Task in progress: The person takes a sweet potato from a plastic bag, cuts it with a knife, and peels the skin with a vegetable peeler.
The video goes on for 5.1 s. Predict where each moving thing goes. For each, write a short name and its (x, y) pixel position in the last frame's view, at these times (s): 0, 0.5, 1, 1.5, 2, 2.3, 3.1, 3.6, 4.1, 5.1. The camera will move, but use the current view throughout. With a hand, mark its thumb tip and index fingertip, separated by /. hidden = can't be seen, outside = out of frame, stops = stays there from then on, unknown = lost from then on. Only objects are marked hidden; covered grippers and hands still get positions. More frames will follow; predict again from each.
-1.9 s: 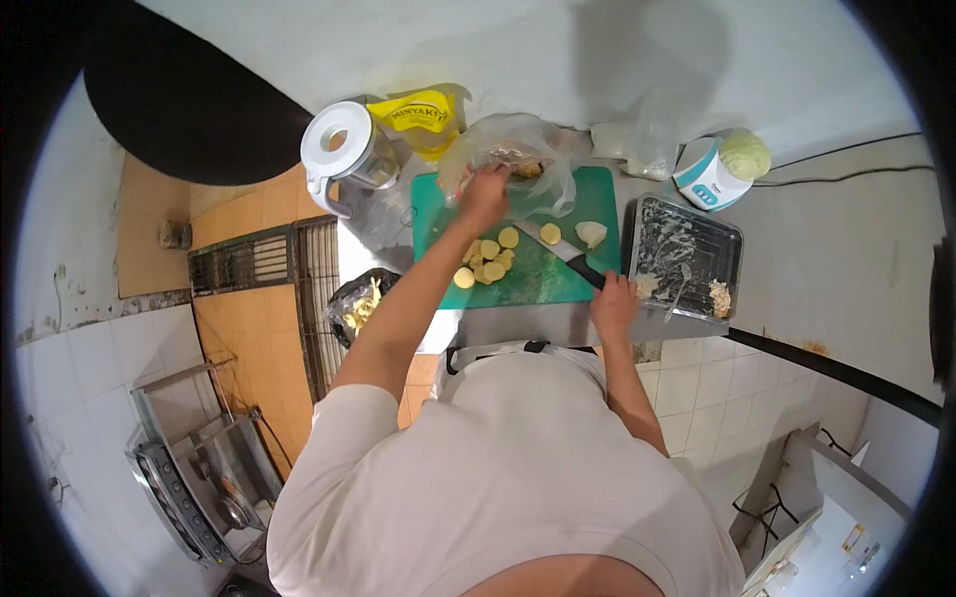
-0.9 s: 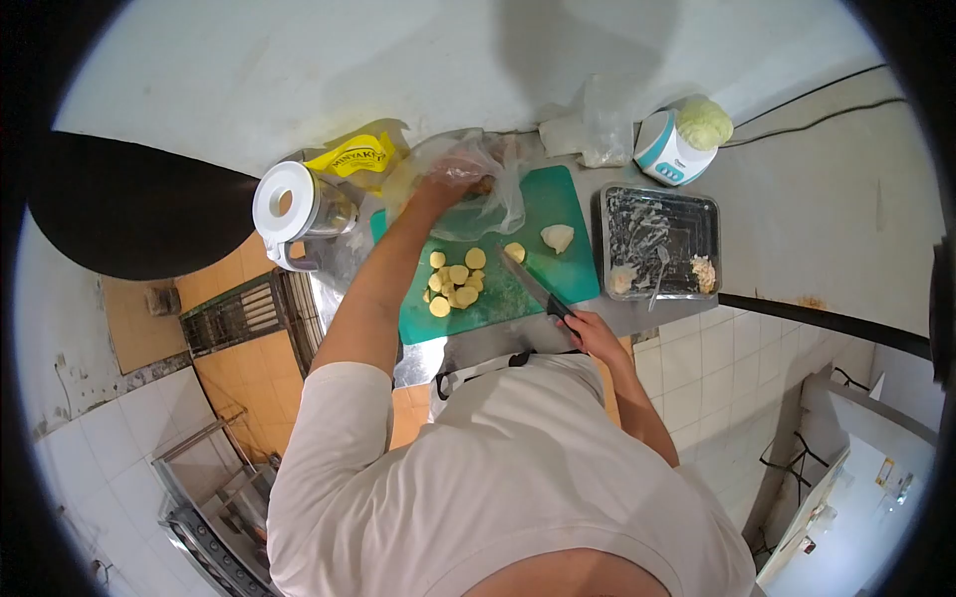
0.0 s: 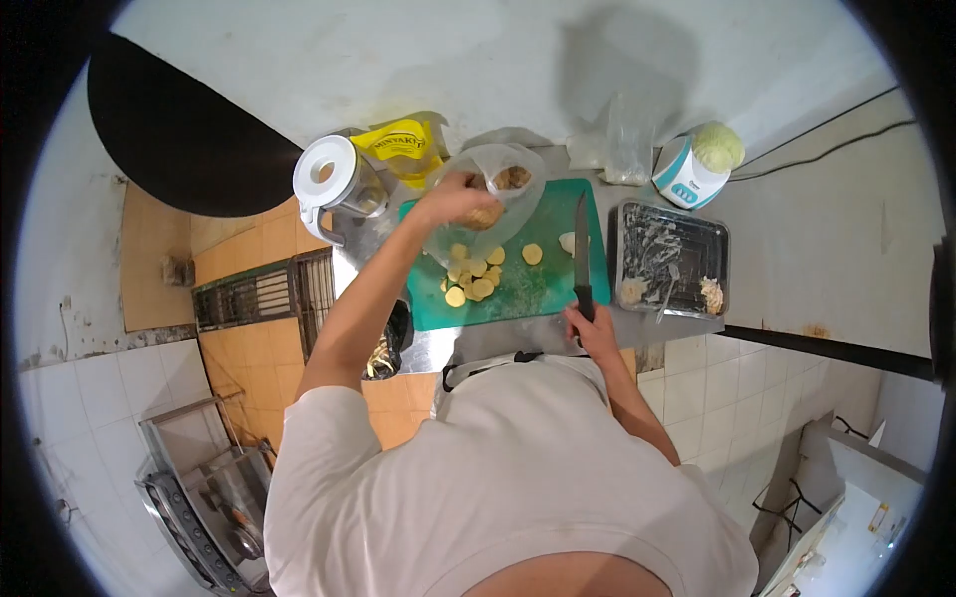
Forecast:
black-handled kitchen knife: (581, 263) (537, 162) (588, 156) (525, 293) (527, 297) (491, 321) (497, 284) (571, 297) (576, 294) (571, 276)
large brown sweet potato: (476, 213) (421, 279) (484, 188) (441, 280) (434, 293) (428, 280) (465, 300) (524, 294) (536, 289) (555, 292)
clear plastic produce bag: (490, 196) (482, 201) (521, 154) (514, 180) stops
left hand: (498, 201)/(487, 187) (414, 266)/(428, 266) (480, 175)/(488, 177) (415, 266)/(444, 260) (408, 286)/(433, 272) (410, 275)/(429, 262) (469, 303)/(452, 284) (530, 307)/(510, 287) (538, 303)/(532, 272) (555, 313)/(555, 276)
right hand: (565, 311)/(568, 310) (529, 223)/(534, 194) (585, 195)/(585, 178) (538, 312)/(545, 324) (543, 322)/(563, 326) (518, 341)/(525, 296) (523, 322)/(530, 286) (584, 338)/(586, 306) (591, 339)/(590, 308) (591, 321)/(584, 289)

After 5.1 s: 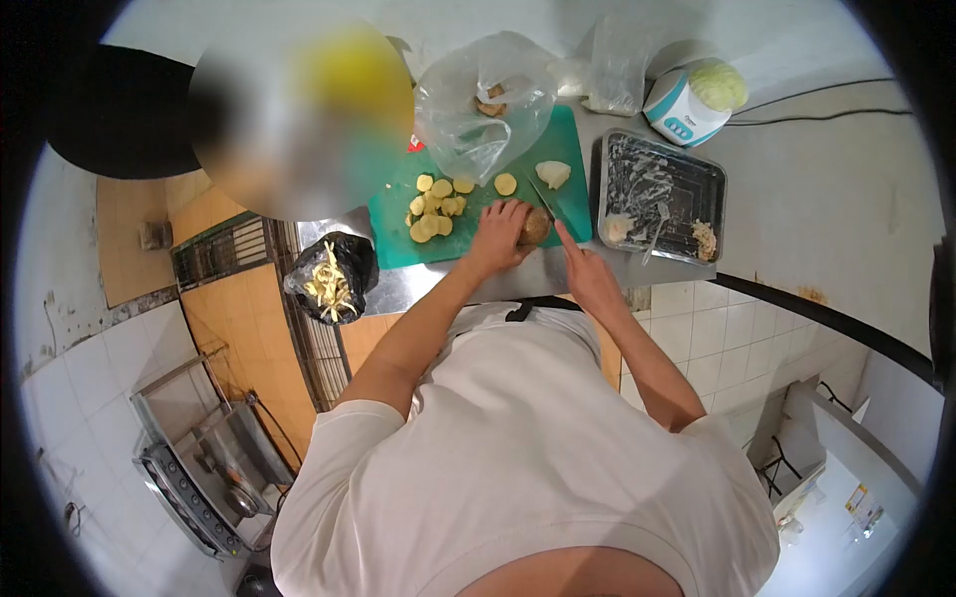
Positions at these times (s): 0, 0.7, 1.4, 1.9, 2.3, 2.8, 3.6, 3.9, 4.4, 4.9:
black-handled kitchen knife: (547, 209) (543, 193) (537, 191) (536, 195) (552, 224) (574, 228) (552, 230) (551, 229) (532, 198) (539, 221)
large brown sweet potato: (529, 225) (529, 215) (528, 216) (528, 217) (514, 201) (517, 230) (517, 220) stops
left hand: (530, 248)/(529, 208) (533, 237)/(526, 198) (531, 239)/(526, 200) (532, 238)/(525, 199) (535, 215)/(497, 188) (501, 241)/(524, 203) (526, 235)/(514, 207) stops
right hand: (569, 259)/(561, 223) (569, 243)/(558, 207) (560, 233)/(550, 200) (557, 238)/(553, 206) (568, 263)/(567, 230) (588, 272)/(589, 237) (569, 276)/(566, 244) (570, 272)/(566, 241) (544, 237)/(541, 207) (554, 265)/(553, 232)

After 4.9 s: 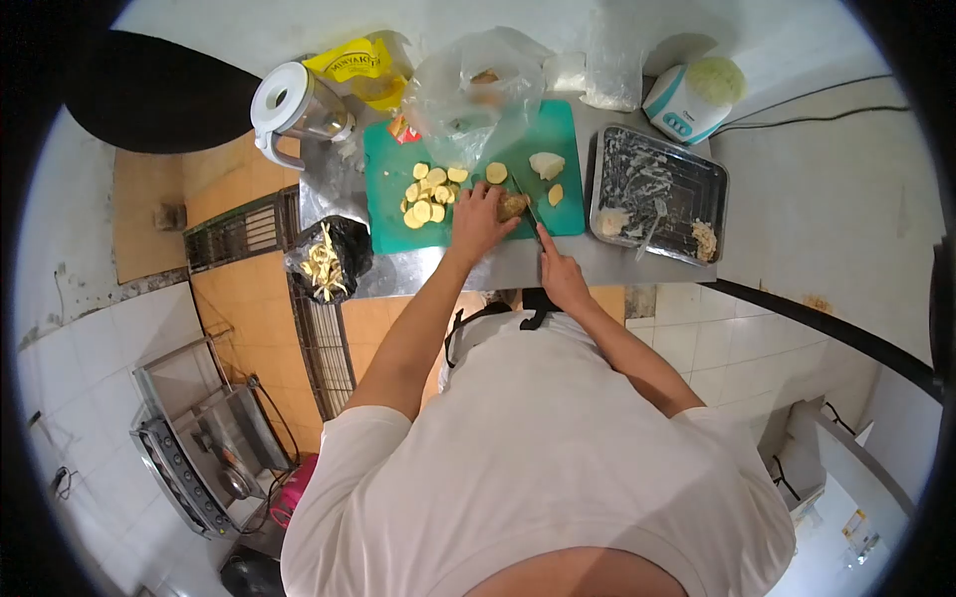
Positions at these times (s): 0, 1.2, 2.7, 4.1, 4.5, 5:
black-handled kitchen knife: (529, 210) (542, 220) (604, 224) (517, 247) (550, 244) (537, 193)
large brown sweet potato: (508, 206) (502, 205) (491, 207) (491, 207) (497, 208) (466, 239)
left hand: (514, 221)/(502, 194) (505, 230)/(495, 193) (549, 210)/(562, 200) (395, 280)/(393, 254) (485, 236)/(480, 191) (477, 247)/(466, 219)
right hand: (543, 256)/(543, 222) (558, 271)/(558, 239) (612, 260)/(618, 232) (511, 292)/(528, 259) (550, 278)/(562, 254) (556, 252)/(551, 207)

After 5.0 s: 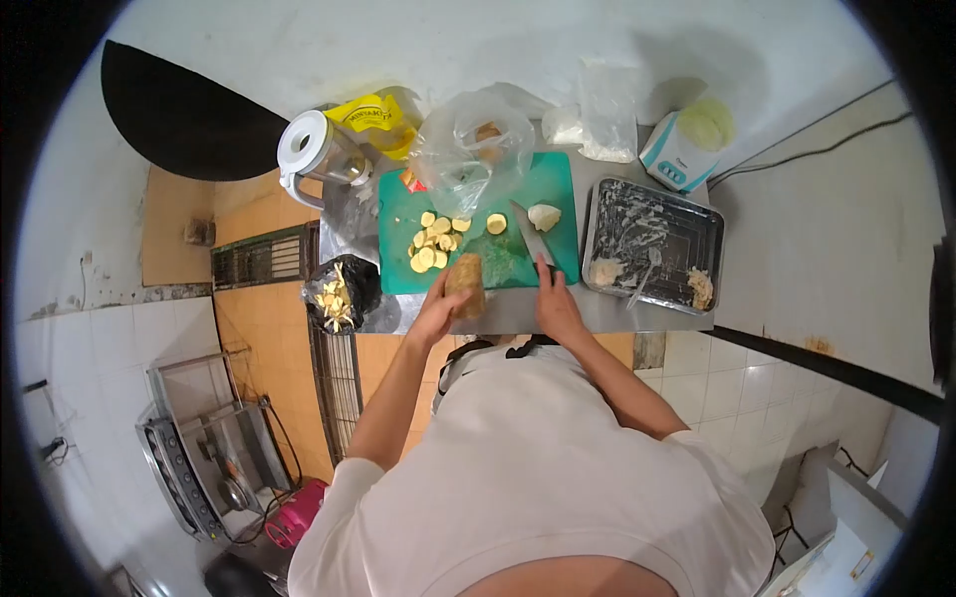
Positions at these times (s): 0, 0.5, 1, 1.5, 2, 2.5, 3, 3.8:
large brown sweet potato: (466, 285) (443, 306) (421, 302) (387, 314) (356, 331) (368, 322) (379, 314) (409, 308)
rectangular metal tray: (653, 245) (653, 245) (653, 245) (653, 245) (651, 240) (639, 253) (633, 265) (627, 265)
left hand: (469, 292)/(463, 266) (426, 312)/(442, 288) (392, 310)/(419, 288) (349, 324)/(377, 303) (320, 345)/(345, 323) (328, 336)/(353, 314) (342, 325)/(371, 303) (380, 315)/(409, 293)
right hand: (547, 300)/(543, 257) (539, 288)/(542, 259) (541, 315)/(548, 302) (605, 285)/(609, 289) (615, 280)/(609, 285) (611, 303)/(611, 307) (620, 328)/(626, 327) (619, 312)/(646, 309)

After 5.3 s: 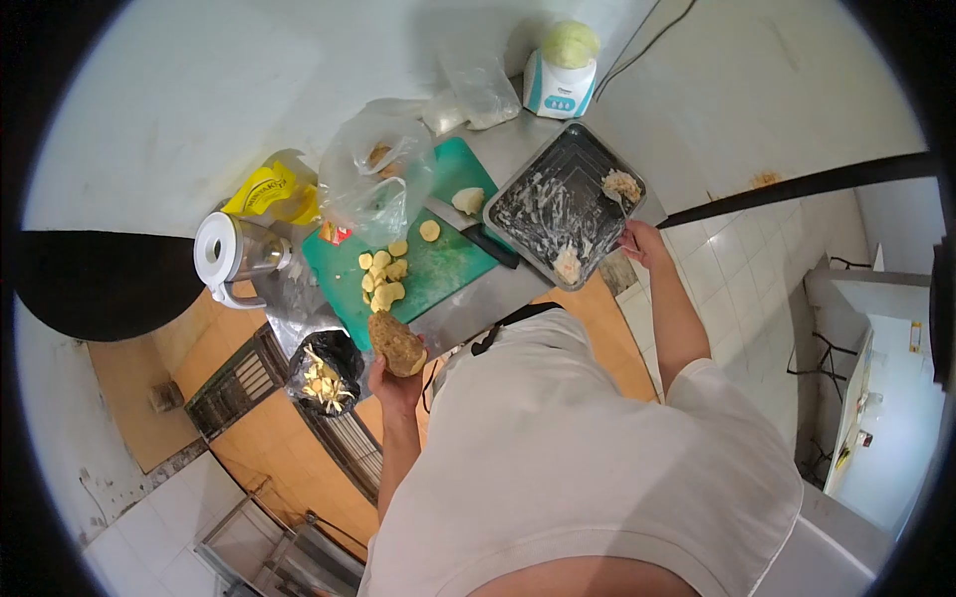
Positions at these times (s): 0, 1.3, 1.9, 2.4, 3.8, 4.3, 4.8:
large brown sweet potato: (396, 343) (362, 234) (324, 242) (386, 341) (335, 414) (328, 411) (338, 401)
clear plastic produce bag: (376, 170) (353, 167) (314, 170) (194, 312) (194, 312) (194, 312) (277, 235)
rectangular metal tray: (565, 204) (611, 227) (588, 207) (573, 201) stops
metal spoon: (623, 209) (651, 239) (629, 210) (611, 191) hidden hidden hidden
left hand: (379, 358)/(391, 327) (344, 244)/(360, 217) (308, 258)/(324, 223) (373, 355)/(383, 323) (326, 430)/(331, 394) (319, 428)/(326, 391) (326, 419)/(335, 383)
right hand: (625, 220)/(621, 224) (659, 252)/(658, 254) (641, 223)/(637, 223) (627, 202)/(625, 204) (333, 159)/(330, 122) (311, 102)/(312, 58) (329, 190)/(318, 157)

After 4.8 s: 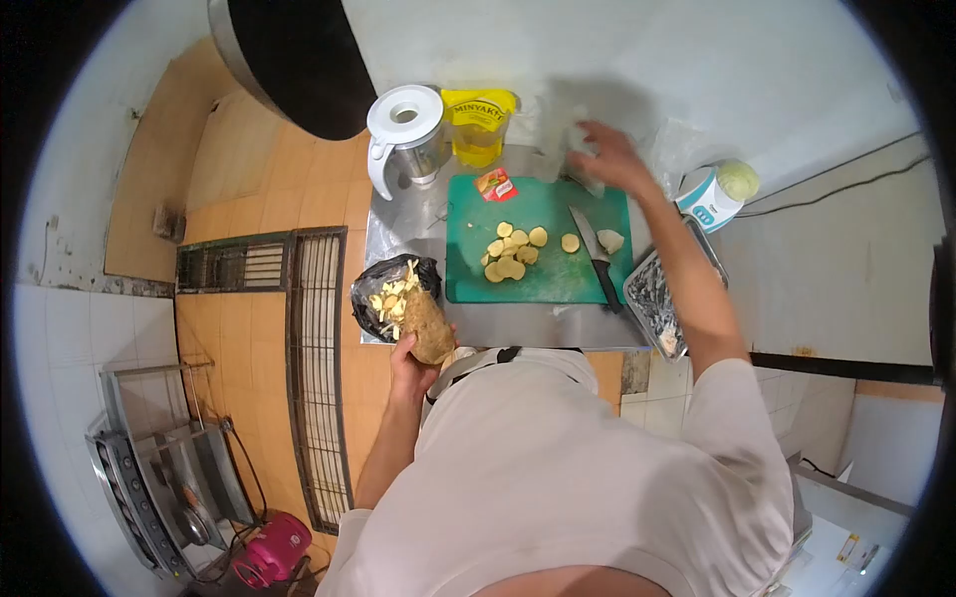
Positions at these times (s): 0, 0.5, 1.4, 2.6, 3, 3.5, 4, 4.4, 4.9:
black-handled kitchen knife: (596, 255) (598, 260) (594, 299) (490, 336) (497, 321) (508, 324) (497, 305) (503, 330) (506, 330)
large brown sweet potato: (427, 327) (446, 322) (496, 309) (473, 315) (484, 305) (498, 302) (518, 320) (497, 306) (497, 306)
clear plastic produce bag: (575, 149) (585, 198) stops
left hand: (410, 335)/(429, 310) (426, 325)/(449, 302) (465, 307)/(495, 284) (441, 313)/(475, 283) (451, 302)/(486, 275) (464, 298)/(499, 270) (479, 308)/(517, 279) (460, 300)/(502, 268) (456, 300)/(496, 264)
right hand: (572, 154)/(574, 125) (600, 298)/(610, 278) (624, 338)/(622, 346) (553, 355)/(565, 338) (561, 347)/(582, 329) (574, 347)/(598, 332) (572, 331)/(592, 319) (580, 354)/(603, 334) (583, 356)/(605, 334)

